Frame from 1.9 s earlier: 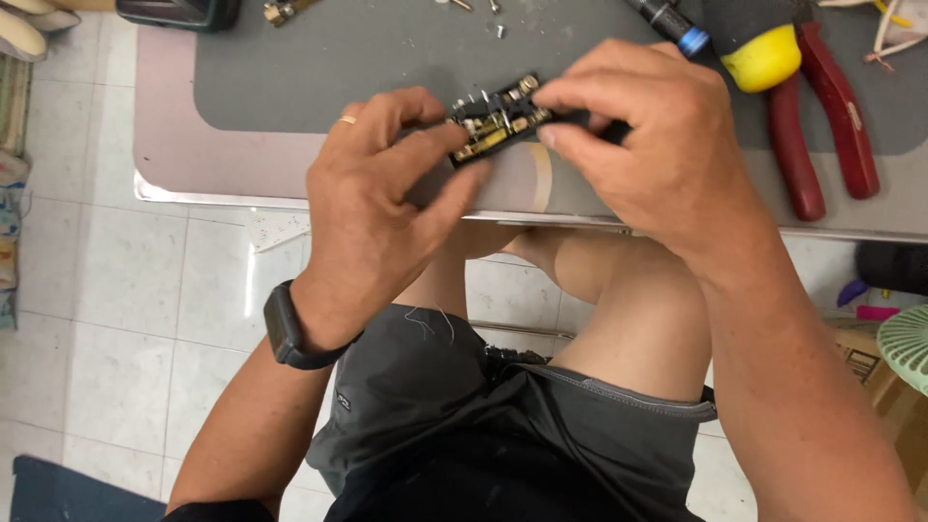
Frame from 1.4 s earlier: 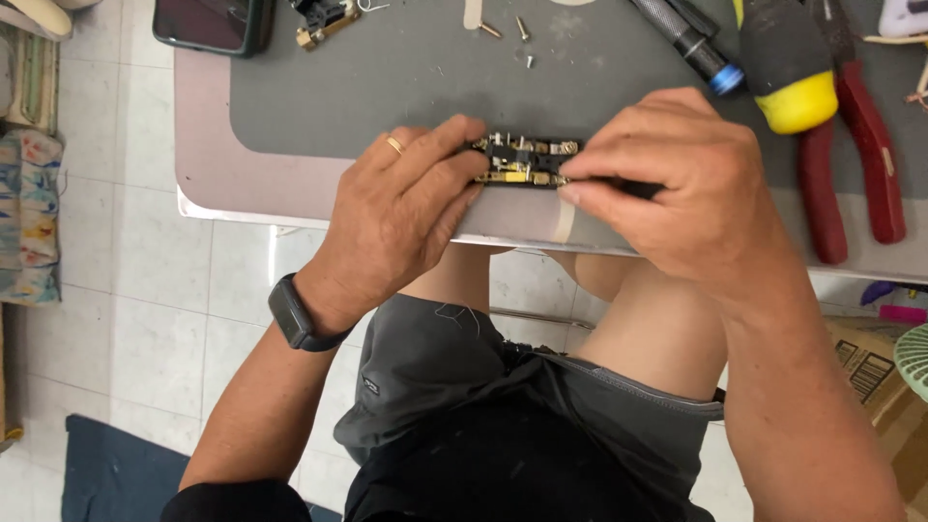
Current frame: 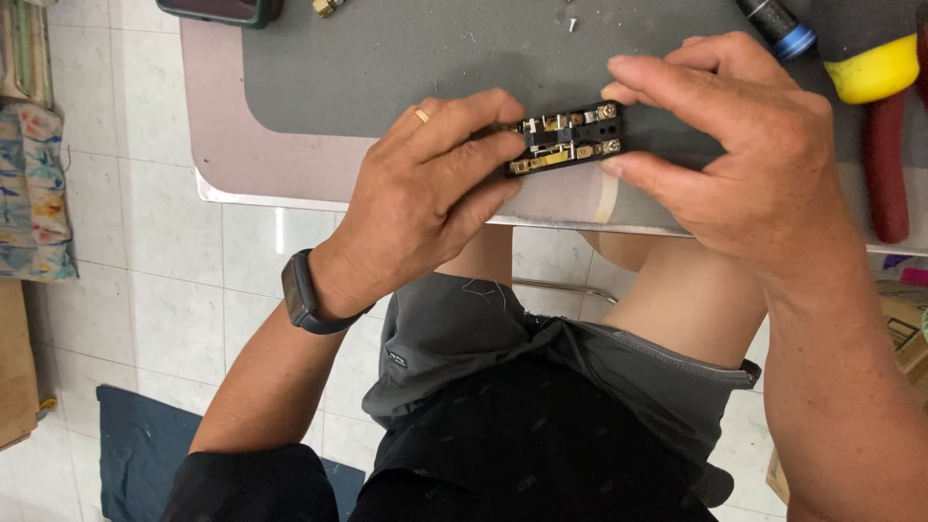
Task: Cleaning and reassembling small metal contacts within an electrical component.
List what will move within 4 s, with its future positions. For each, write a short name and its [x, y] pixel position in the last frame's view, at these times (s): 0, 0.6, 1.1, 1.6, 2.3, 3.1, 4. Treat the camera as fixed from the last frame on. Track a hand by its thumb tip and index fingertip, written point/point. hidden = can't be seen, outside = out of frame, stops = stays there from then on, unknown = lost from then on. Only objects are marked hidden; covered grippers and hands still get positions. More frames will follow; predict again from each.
brass contact strip: [545, 160] [550, 159] [549, 157] [548, 162] [491, 206] [555, 222] [489, 191]
left hand: [519, 173]/[517, 142] [523, 165]/[525, 148] [519, 170]/[522, 152] [526, 168]/[526, 148] [461, 209]/[462, 221] [511, 240]/[528, 218] [477, 203]/[475, 227]
right hand: [607, 146]/[619, 66] [610, 146]/[624, 59] [610, 145]/[622, 61] [617, 141]/[626, 57] [604, 172]/[634, 134] [591, 209]/[577, 182] [603, 190]/[625, 169]

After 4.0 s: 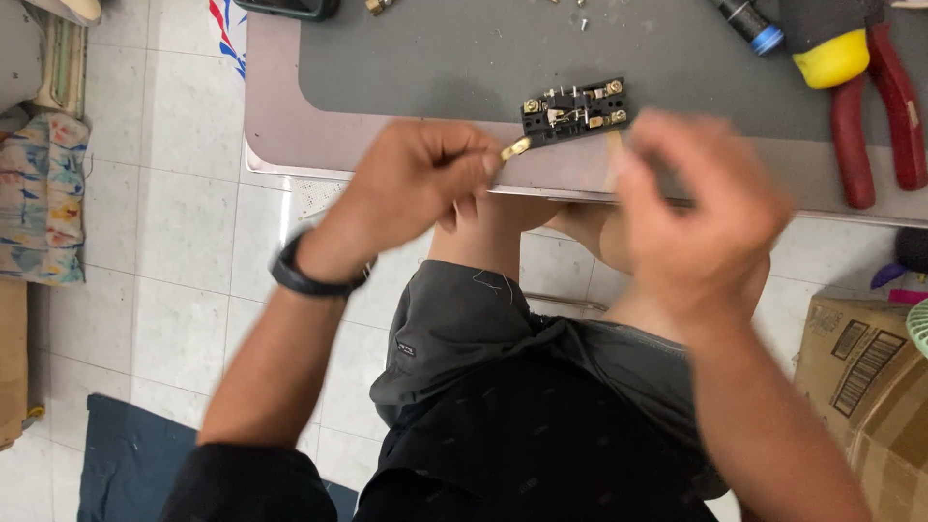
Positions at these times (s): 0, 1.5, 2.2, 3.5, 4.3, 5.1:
brass contact strip: [513, 149] [540, 210] [546, 223] [537, 138] [546, 140] [550, 142]
left hand: [502, 160]/[498, 184] [527, 216]/[537, 222] [546, 230]/[557, 208] [502, 135]/[472, 150] [518, 138]/[512, 141] [519, 145]/[516, 143]
right hand: [611, 152]/[630, 127] [566, 231]/[566, 199] [555, 228]/[544, 247] [614, 135]/[622, 86] stops

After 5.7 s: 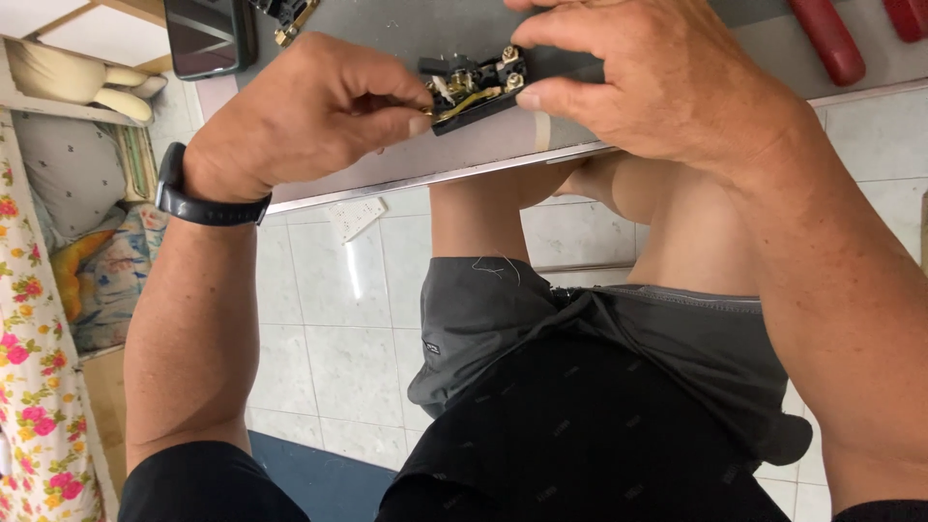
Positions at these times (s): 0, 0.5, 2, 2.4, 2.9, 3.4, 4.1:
black switch base with brass terminals: [478, 87] [474, 86] [469, 90] [464, 95] [461, 103] [472, 105] [472, 98]
brass contact strip: [463, 103] [456, 107] [392, 145] [375, 156] [433, 141] [453, 131] [464, 123]
left hand: [424, 120]/[420, 134] [424, 121]/[420, 124] [360, 164]/[359, 167] [344, 174]/[350, 180] [405, 156]/[395, 157] [425, 141]/[399, 153] [441, 144]/[439, 124]
right hand: [528, 93]/[520, 47] [529, 87]/[525, 43] [539, 63]/[517, 43] [540, 85]/[512, 42] [528, 97]/[504, 37] [531, 100]/[509, 52] [531, 95]/[512, 54]

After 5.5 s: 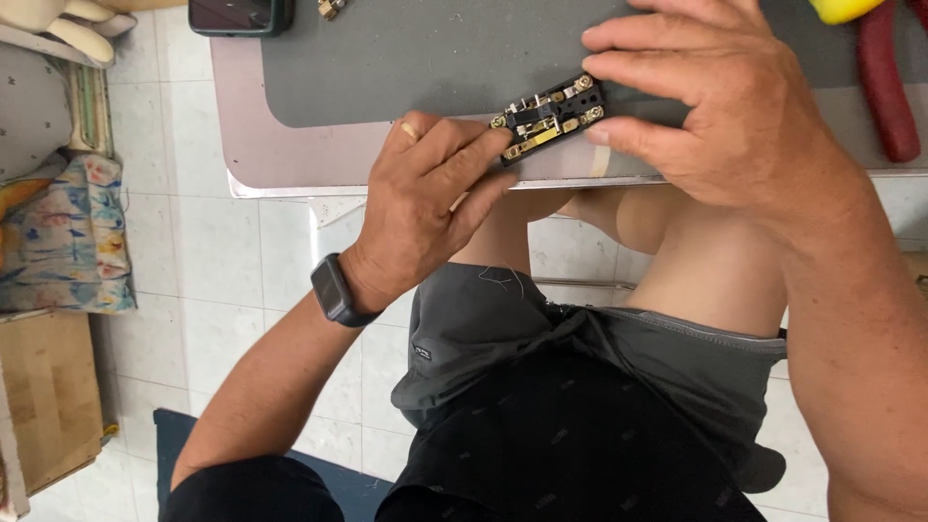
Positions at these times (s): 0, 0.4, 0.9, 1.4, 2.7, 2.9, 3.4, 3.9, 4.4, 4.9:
black switch base with brass terminals: [548, 117] [547, 107] [548, 111] [547, 112] [547, 105] [548, 102] [547, 100] [547, 97] [550, 93] [542, 81]
brass contact strip: [535, 141] [534, 134] [534, 136] [533, 135] [526, 129] [528, 126] [525, 121] [521, 120] [525, 118] [522, 105]
left hand: [513, 172]/[505, 132] [505, 147]/[511, 141] [514, 144]/[513, 133] [508, 144]/[504, 130] [501, 136]/[502, 126] [501, 129]/[498, 119] [491, 131]/[495, 121] [490, 132]/[498, 119] [485, 134]/[500, 115] [492, 127]/[493, 108]
right hand: [595, 120]/[591, 67] [589, 117]/[594, 61] [590, 123]/[596, 68] [590, 123]/[594, 70] [592, 122]/[599, 67] [590, 124]/[600, 67] [587, 123]/[602, 68] [591, 118]/[599, 62] [592, 113]/[603, 54] [608, 91]/[594, 31]

